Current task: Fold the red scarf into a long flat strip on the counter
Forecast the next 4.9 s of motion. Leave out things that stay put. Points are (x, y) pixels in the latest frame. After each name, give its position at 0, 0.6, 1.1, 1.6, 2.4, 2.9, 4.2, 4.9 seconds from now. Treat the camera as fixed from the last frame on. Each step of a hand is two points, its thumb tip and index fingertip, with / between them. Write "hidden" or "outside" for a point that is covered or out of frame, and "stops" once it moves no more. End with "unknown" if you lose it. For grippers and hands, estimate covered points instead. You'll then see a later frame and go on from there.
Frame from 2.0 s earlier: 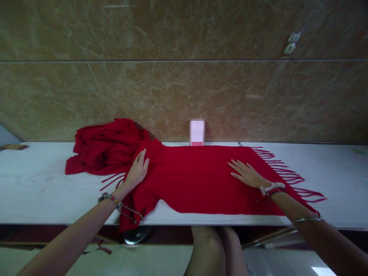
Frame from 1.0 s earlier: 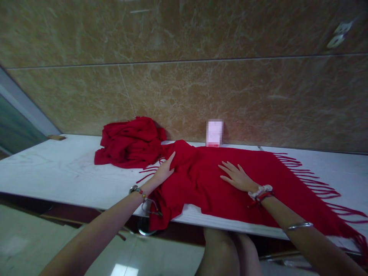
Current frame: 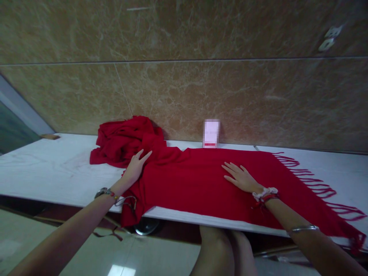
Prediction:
red fringed scarf: (204, 182) (200, 182) (197, 179) (197, 186) (194, 185) (195, 186) (199, 186) (200, 186)
left hand: (138, 161)/(147, 152) (145, 155)/(144, 145) (144, 151)/(142, 142) (163, 156)/(163, 146) (197, 163)/(193, 155) (198, 164)/(194, 154) (206, 177)/(205, 165) (229, 186)/(228, 173)
right hand: (225, 177)/(220, 167) (226, 177)/(222, 168) (220, 177)/(217, 167) (228, 176)/(225, 164) (223, 164)/(224, 155) unknown

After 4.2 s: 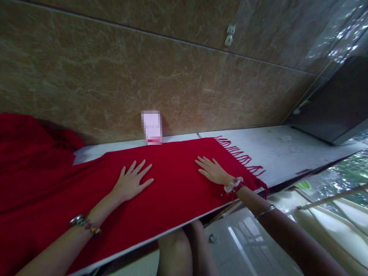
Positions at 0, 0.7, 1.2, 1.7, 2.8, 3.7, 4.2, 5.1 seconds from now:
left hand: (151, 180)/(151, 166) (176, 180)/(175, 166) (174, 181)/(174, 168) unknown
right hand: (199, 170)/(194, 162) (218, 172)/(215, 162) (245, 161)/(240, 158) unknown

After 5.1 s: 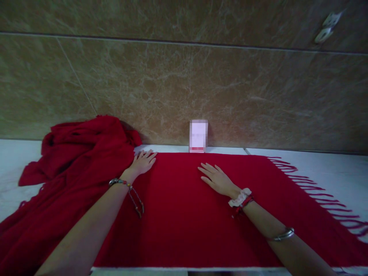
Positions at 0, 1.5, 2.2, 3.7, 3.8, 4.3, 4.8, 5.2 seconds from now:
left hand: (154, 158)/(155, 153) (174, 167)/(172, 158) (178, 170)/(175, 160) (169, 181)/(165, 169) (168, 181)/(165, 169) unknown
right hand: (201, 178)/(197, 169) (251, 160)/(248, 154) (268, 181)/(262, 172) (189, 192)/(186, 176) (182, 195)/(178, 181) (269, 181)/(262, 173) (238, 190)/(229, 178) (226, 175)/(221, 165)

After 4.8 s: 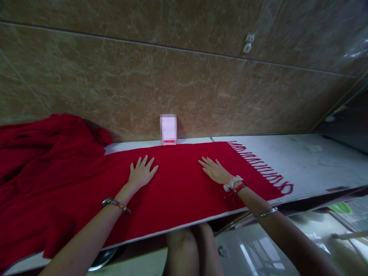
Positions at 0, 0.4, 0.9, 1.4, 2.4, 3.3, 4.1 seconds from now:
left hand: (157, 165)/(153, 158) (160, 159)/(155, 153) (158, 157)/(153, 151) (158, 157)/(154, 151) (124, 167)/(125, 159) (138, 155)/(135, 148) (137, 150)/(138, 144)
right hand: (202, 169)/(196, 162) (193, 159)/(189, 152) (187, 156)/(183, 151) (212, 145)/(210, 141) (182, 159)/(178, 154) (183, 158)/(180, 153) (188, 145)/(184, 140)

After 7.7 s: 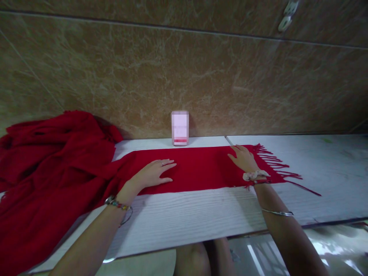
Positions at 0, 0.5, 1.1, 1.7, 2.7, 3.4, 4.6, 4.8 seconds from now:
left hand: (171, 179)/(177, 165) (167, 166)/(172, 161) (164, 163)/(167, 160) (165, 167)/(168, 164) stops
right hand: (229, 153)/(229, 147) (207, 172)/(202, 162) (227, 157)/(220, 157) (247, 158)/(241, 156) (248, 164)/(239, 162) (215, 172)/(212, 165) (247, 156)/(245, 152) (259, 154)/(254, 148)

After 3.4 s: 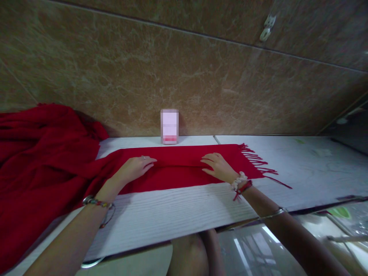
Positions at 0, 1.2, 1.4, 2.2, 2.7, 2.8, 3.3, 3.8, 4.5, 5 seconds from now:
left hand: (153, 163)/(157, 161) (152, 164)/(155, 162) (151, 164)/(154, 162) (142, 170)/(148, 172) (142, 166)/(146, 166) (144, 169)/(148, 171) (143, 170)/(148, 171) (144, 169)/(148, 170) (144, 168)/(148, 171) (150, 178)/(150, 179)
right hand: (203, 169)/(200, 163) (233, 155)/(231, 151) (243, 153)/(239, 147) (254, 164)/(246, 161) (263, 159)/(256, 160) (261, 166)/(253, 164) (251, 163)/(245, 152) (265, 160)/(257, 158) (249, 169)/(240, 168) (262, 166)/(255, 165)

